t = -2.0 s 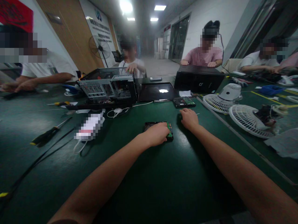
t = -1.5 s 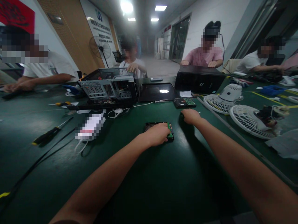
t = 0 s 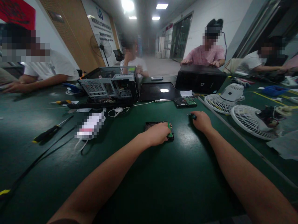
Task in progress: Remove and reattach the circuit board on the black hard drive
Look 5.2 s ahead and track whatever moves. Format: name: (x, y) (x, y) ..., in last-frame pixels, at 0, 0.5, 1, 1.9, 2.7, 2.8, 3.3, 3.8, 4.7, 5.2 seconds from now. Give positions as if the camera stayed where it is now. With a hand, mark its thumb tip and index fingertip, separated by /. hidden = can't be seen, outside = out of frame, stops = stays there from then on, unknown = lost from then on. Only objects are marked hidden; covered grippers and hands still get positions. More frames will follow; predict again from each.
small green and black screwdriver: (193, 116) (202, 116) (194, 118) (192, 118) (194, 118) (193, 118) (194, 118) (193, 117) (186, 120) (178, 125)
left hand: (167, 139)/(168, 135) (167, 139)/(169, 135) (167, 139)/(168, 135) (167, 139)/(168, 136) (166, 139)/(168, 135) (166, 139)/(168, 136) (166, 139)/(168, 135) (167, 138)/(168, 135) (166, 142)/(169, 126) (167, 144)/(173, 130)
right hand: (195, 118)/(191, 113) (201, 115)/(200, 112) (193, 118)/(191, 117) (191, 118)/(189, 116) (192, 118)/(191, 117) (191, 118)/(190, 117) (191, 118)/(191, 117) (191, 117)/(190, 117) (183, 122)/(182, 121) (176, 126)/(173, 125)

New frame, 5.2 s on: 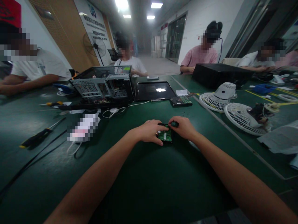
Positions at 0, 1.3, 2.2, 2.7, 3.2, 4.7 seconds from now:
black hard drive with green circuit board: (160, 134) (160, 135) (161, 134) (160, 132) (158, 131) (153, 133)
small green and black screwdriver: (174, 124) (173, 125) (178, 120) (178, 112) (167, 106) (154, 108)
left hand: (163, 144)/(169, 129) (163, 145)/(169, 128) (165, 144)/(168, 127) (182, 112)/(178, 107) (172, 101)/(170, 98) (156, 105)/(157, 101)
right hand: (172, 125)/(169, 125) (171, 125)/(169, 125) (177, 122)/(175, 117) (173, 116)/(176, 110) (170, 125)/(171, 120) (164, 126)/(161, 120)

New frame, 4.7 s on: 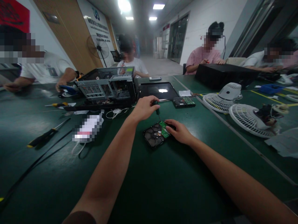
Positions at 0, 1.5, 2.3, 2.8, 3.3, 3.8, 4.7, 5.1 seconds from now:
black hard drive with green circuit board: (156, 134) (157, 135) (157, 135) (156, 134) (163, 134) (163, 133) (167, 133) (167, 135)
right hand: (167, 127)/(164, 121) (167, 127)/(164, 122) (167, 127)/(166, 122) (166, 129)/(169, 129) (172, 123)/(171, 120) (171, 126)/(174, 120) (172, 125)/(175, 128) (172, 125)/(172, 124)

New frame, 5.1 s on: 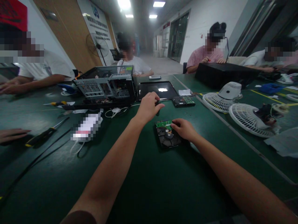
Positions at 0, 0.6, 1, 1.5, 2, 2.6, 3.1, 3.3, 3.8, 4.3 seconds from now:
black hard drive with green circuit board: (167, 134) (167, 134) (168, 133) (165, 131) (167, 129) stops
left hand: (163, 105)/(159, 100) (161, 105)/(159, 101) (160, 104)/(156, 101) (156, 102)/(155, 101) (163, 106)/(160, 103) (164, 105)/(164, 105) (165, 106)/(165, 104) (162, 105)/(166, 103) (165, 107)/(164, 103) (160, 105)/(162, 104)
right hand: (172, 124)/(171, 123) (172, 124)/(171, 122) (173, 122)/(172, 120) (159, 131)/(168, 127) (164, 135)/(169, 121) (169, 135)/(169, 121) stops

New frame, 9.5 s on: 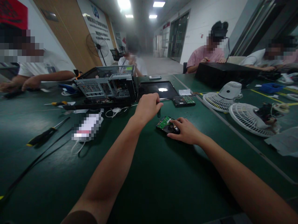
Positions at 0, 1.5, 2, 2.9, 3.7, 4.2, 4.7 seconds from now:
left hand: (162, 103)/(160, 103) (162, 105)/(160, 102) (165, 104)/(159, 104) (162, 109)/(161, 106) (159, 108)/(165, 105) stops

